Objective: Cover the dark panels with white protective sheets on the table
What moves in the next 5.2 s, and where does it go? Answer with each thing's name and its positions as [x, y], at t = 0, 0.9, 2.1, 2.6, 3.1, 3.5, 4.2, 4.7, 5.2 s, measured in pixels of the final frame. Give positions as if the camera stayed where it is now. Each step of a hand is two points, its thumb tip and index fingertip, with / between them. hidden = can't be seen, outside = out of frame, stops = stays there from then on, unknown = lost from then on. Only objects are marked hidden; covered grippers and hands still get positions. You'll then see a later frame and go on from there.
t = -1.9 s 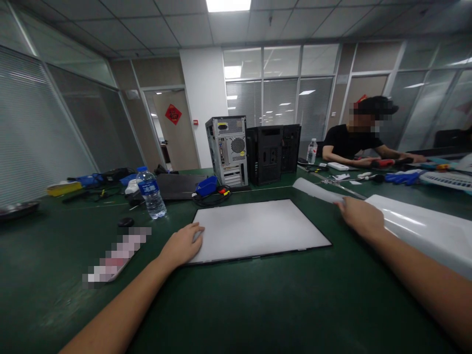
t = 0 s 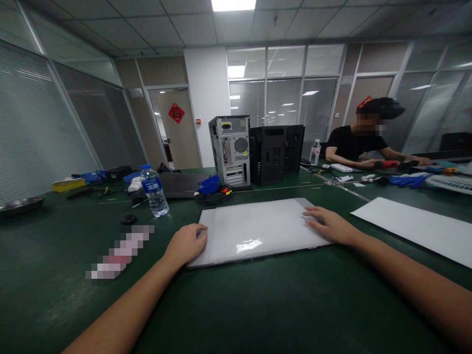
white protective sheet: [421, 227] [421, 227] [421, 227] [397, 224] [360, 218] [324, 213] [290, 212] [272, 218] [266, 220]
right hand: [308, 222]/[303, 216] [304, 227]/[299, 221] [323, 214]/[328, 209] [333, 215]/[341, 209] unknown

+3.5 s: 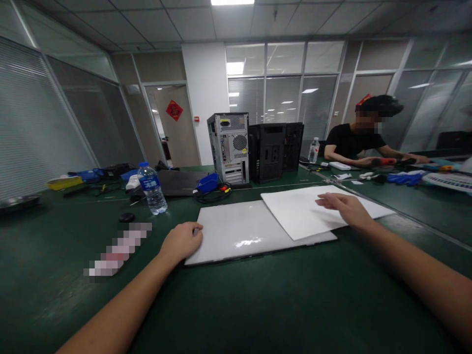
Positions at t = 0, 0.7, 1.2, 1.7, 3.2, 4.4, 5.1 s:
white protective sheet: [321, 209] [287, 209] [269, 215] [263, 217] [252, 225] stops
left hand: [199, 232]/[202, 228] [199, 232]/[202, 228] [199, 232]/[202, 229] [199, 232]/[202, 228] [199, 232]/[201, 230] [210, 232]/[208, 224] [212, 231]/[211, 227]
right hand: [326, 200]/[317, 199] [316, 218]/[314, 210] [315, 216]/[321, 202] [311, 221]/[316, 204] [311, 217]/[308, 206] [311, 219]/[311, 216] [311, 218]/[311, 216]

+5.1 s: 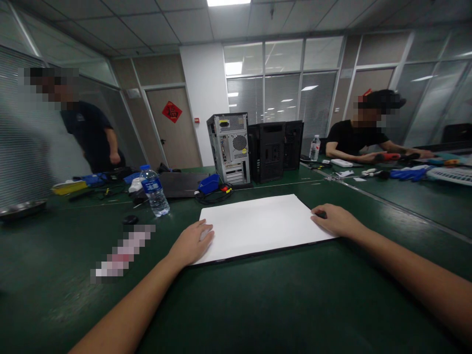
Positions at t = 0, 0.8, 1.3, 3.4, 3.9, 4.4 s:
dark display panel: hidden hidden hidden [267, 253] [267, 252] [269, 243]
left hand: [213, 232]/[213, 227] [211, 233]/[211, 227] [209, 233]/[209, 226] [212, 237]/[214, 226] [226, 244]/[225, 228] [219, 247]/[227, 240]

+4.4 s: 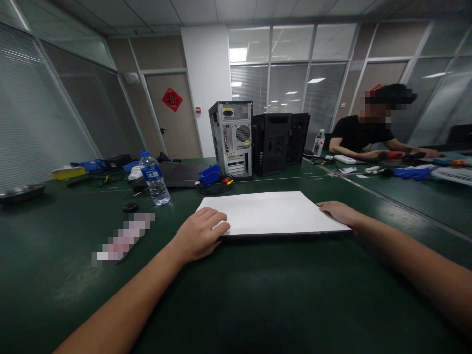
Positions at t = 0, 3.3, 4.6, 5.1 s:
white protective sheet: [263, 212] [439, 220] [404, 211] [379, 208]
dark display panel: [271, 234] [303, 239] [258, 220] [258, 220]

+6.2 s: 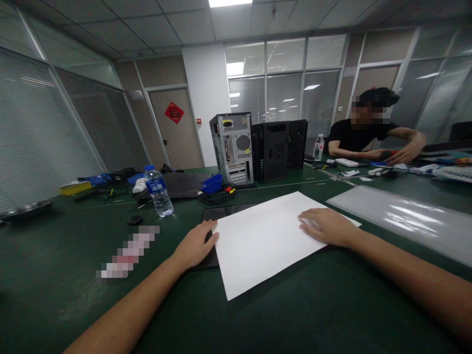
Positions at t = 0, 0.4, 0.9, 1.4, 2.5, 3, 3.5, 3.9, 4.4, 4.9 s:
white protective sheet: [271, 236] [259, 230] stops
glossy clear film: [404, 218] [404, 218] [398, 211] [384, 212] [339, 210] [304, 218] [293, 225] [261, 228] [265, 231] [262, 234]
frosted translucent sheet: hidden hidden hidden hidden [380, 201] [380, 201] [380, 201] [380, 201] [365, 206] [353, 210]
left hand: [219, 234]/[218, 222] [217, 239]/[214, 223] [210, 236]/[214, 222] [210, 235]/[212, 223] [211, 234]/[212, 223] [212, 234]/[212, 223] [215, 234]/[212, 224] [212, 236]/[212, 224] [212, 237]/[213, 226] [207, 240]/[214, 227]
right hand: [302, 226]/[298, 217] [296, 232]/[292, 225] [348, 206]/[362, 204] [339, 209]/[344, 212] [301, 219]/[296, 200] [293, 252]/[277, 233] [297, 228]/[296, 225] [297, 227]/[290, 221] unknown

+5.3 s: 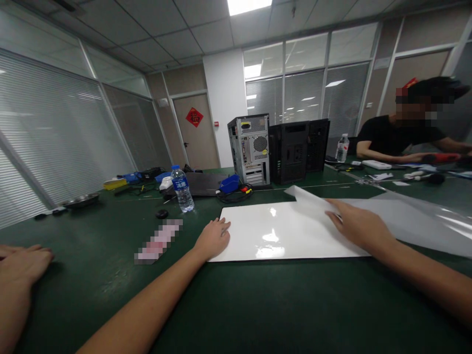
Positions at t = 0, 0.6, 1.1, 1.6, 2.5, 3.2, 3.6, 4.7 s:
frosted translucent sheet: [372, 215] [341, 226] [327, 228] [322, 230] [282, 229] [279, 229] stops
glossy clear film: [439, 219] [439, 219] [439, 219] [439, 219] [439, 219] [439, 219] [419, 220] [343, 224]
right hand: [330, 213]/[329, 201] [309, 234]/[302, 218] [302, 247]/[297, 234] [322, 223]/[322, 220] [319, 228]/[316, 221] [341, 213]/[343, 206] unknown

